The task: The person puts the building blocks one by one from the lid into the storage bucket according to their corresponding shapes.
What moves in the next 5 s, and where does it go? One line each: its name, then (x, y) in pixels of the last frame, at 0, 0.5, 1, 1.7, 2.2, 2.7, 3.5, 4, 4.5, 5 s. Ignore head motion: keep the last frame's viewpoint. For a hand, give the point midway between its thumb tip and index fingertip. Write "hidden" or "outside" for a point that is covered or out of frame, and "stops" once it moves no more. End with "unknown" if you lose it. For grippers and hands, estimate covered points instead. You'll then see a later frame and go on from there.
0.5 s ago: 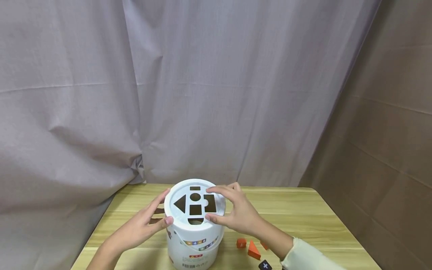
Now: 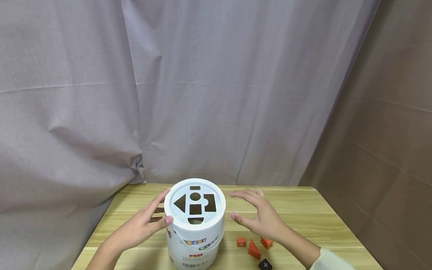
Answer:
orange cube block: (267, 242) (267, 242) (267, 242) (267, 242) (269, 238) (270, 238) (262, 226) (257, 221) (251, 210) (247, 210)
right hand: (237, 205) (255, 218) (265, 228) (272, 233) (273, 235) (275, 235) (267, 223) (264, 218) (260, 206) (255, 204)

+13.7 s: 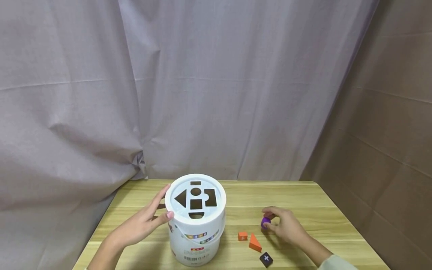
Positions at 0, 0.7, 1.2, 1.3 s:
purple cylinder block: (265, 223) (260, 206) (252, 198) (249, 197)
right hand: (269, 217) (266, 202) (258, 194) (256, 194)

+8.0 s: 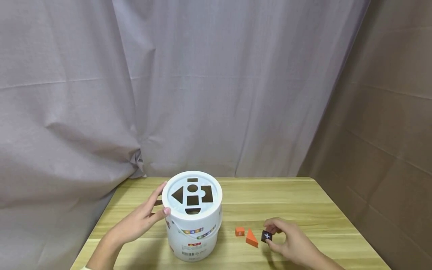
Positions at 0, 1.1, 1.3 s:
black block with plus sign: (267, 236) (240, 203) (236, 201)
right hand: (270, 233) (247, 201) (244, 200)

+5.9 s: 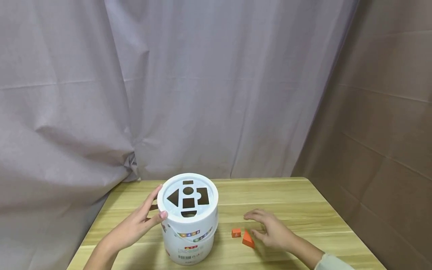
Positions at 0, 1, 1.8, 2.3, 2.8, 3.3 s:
orange triangular block: (248, 240) (248, 241) (248, 236) (250, 222) (250, 209) (247, 199)

